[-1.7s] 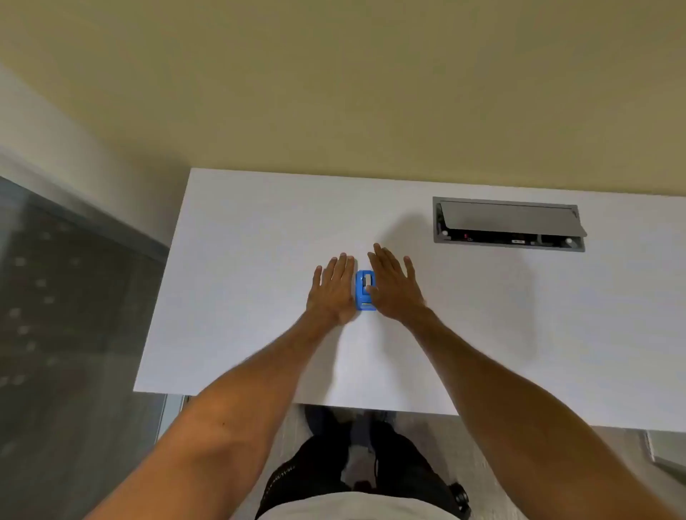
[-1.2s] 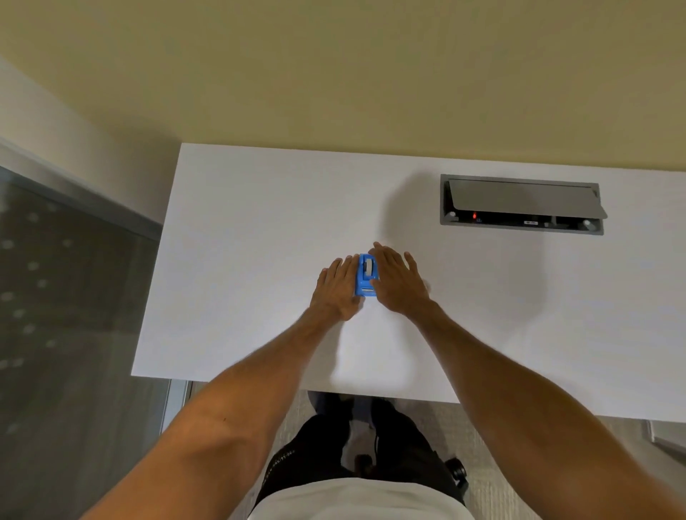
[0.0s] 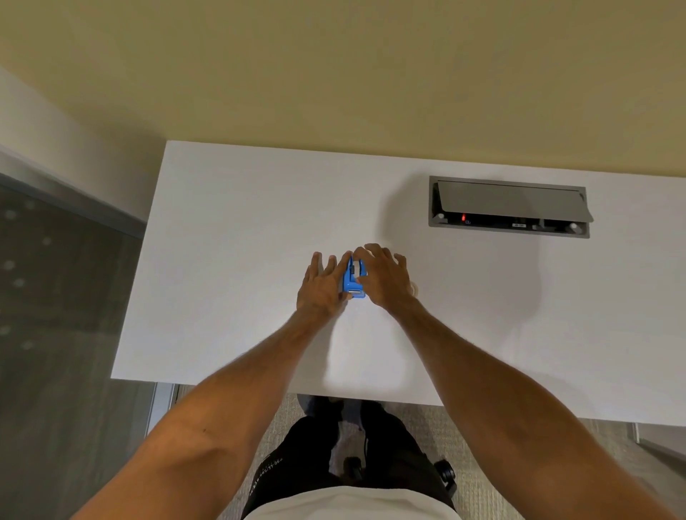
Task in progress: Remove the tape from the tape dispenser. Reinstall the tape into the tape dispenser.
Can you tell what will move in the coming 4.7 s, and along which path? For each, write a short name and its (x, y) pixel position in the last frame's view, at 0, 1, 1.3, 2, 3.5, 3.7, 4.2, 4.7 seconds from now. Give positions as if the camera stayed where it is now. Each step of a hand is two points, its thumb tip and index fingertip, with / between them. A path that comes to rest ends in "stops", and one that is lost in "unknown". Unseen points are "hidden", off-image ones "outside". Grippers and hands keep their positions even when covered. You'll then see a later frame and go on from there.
thin white tape roll: (357, 268) (361, 274) (371, 271) (363, 271) (299, 257) stops
black tape spindle: hidden (356, 274) (366, 269) hidden (358, 262) (358, 263) (361, 266) (374, 267)
left hand: (352, 292)/(344, 254) (351, 273)/(365, 279) (362, 272)/(367, 274) (365, 272)/(363, 281) (297, 270)/(295, 249) (296, 268)/(296, 248) (313, 263)/(317, 240) (365, 271)/(374, 257)
right hand: (357, 274)/(359, 253) (372, 285)/(364, 263) (378, 279)/(374, 259) (373, 281)/(367, 263) (363, 268)/(360, 261) (364, 268)/(361, 262) (369, 269)/(366, 263) (380, 264)/(380, 262)

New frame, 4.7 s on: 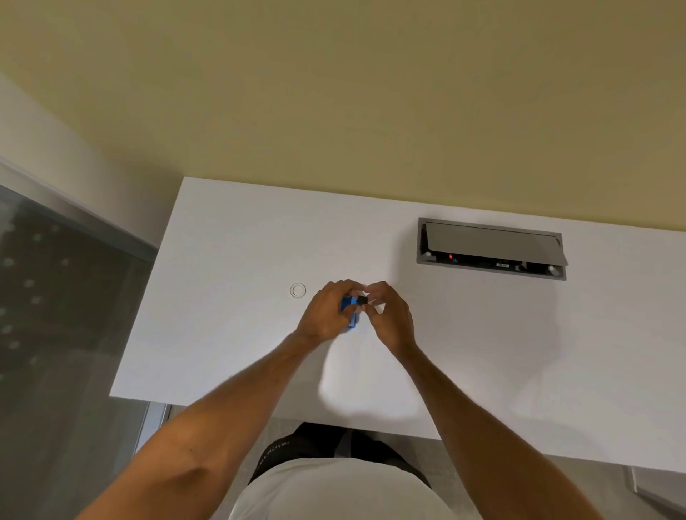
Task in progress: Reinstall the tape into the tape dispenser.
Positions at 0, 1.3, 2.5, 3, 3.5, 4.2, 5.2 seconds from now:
black tape spindle: (362, 300) (368, 309) (372, 301) (379, 303) (380, 302) (380, 304) (365, 301)
clear tape roll with white core: hidden (396, 322) (387, 313) (385, 308) (384, 305) (384, 306) (368, 301)
left hand: (354, 303)/(362, 291) (363, 312)/(362, 302) (364, 301)/(371, 296) (372, 303)/(378, 295) (371, 304)/(377, 295) (369, 305)/(375, 300) (342, 307)/(349, 290)
right hand: (367, 297)/(368, 296) (388, 332)/(403, 310) (380, 326)/(395, 308) (384, 321)/(389, 299) (382, 319)/(386, 297) (380, 320)/(383, 295) (365, 310)/(368, 288)

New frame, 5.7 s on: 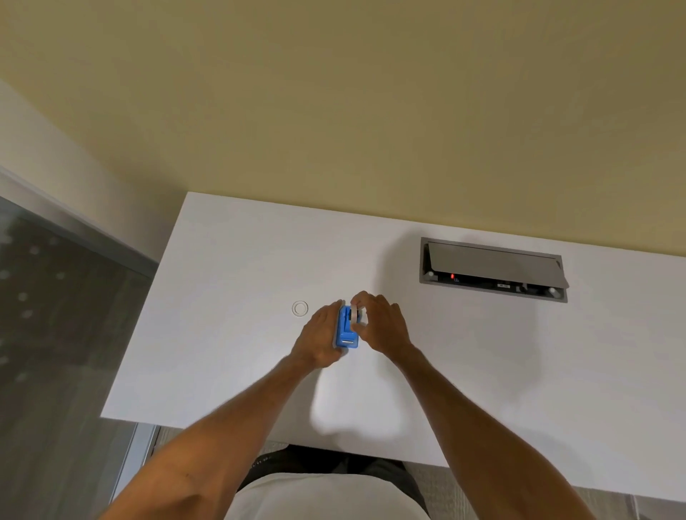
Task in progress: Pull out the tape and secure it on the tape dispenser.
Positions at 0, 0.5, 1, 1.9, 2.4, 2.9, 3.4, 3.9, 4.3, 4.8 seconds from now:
left hand: (351, 345)/(344, 309) (346, 343)/(347, 320) (345, 343)/(346, 320) (346, 336)/(350, 317) (343, 328)/(349, 312) (351, 324)/(350, 309) stops
right hand: (353, 317)/(357, 305) (349, 319)/(353, 306) (348, 318)/(353, 305) (347, 321)/(353, 307) (346, 322)/(355, 306) (353, 315)/(356, 303) (346, 311)/(356, 309) (346, 311)/(356, 308) (347, 310)/(356, 305) (352, 301)/(359, 306)

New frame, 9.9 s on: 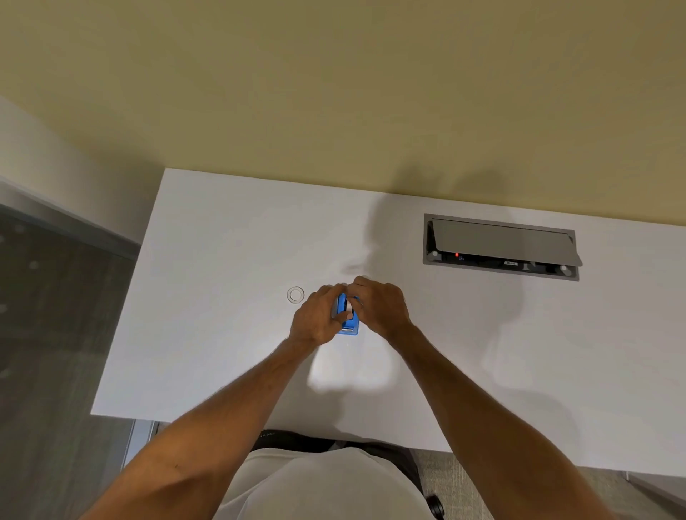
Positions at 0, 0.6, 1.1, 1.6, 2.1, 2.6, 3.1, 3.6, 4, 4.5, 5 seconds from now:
left hand: (350, 311)/(346, 295) (349, 312)/(344, 294) (351, 311)/(347, 291) (350, 312)/(343, 296) (335, 321)/(346, 295) (326, 321)/(343, 298) (331, 327)/(344, 304) (346, 335)/(343, 290) stops
right hand: (348, 292)/(354, 293) (346, 294)/(355, 294) (349, 296)/(355, 293) (343, 307)/(350, 287) (352, 313)/(359, 300) (358, 318)/(355, 327) (344, 312)/(346, 320) (345, 316)/(349, 322) (348, 319)/(347, 325) (352, 330)/(348, 337) (350, 338)/(349, 342)

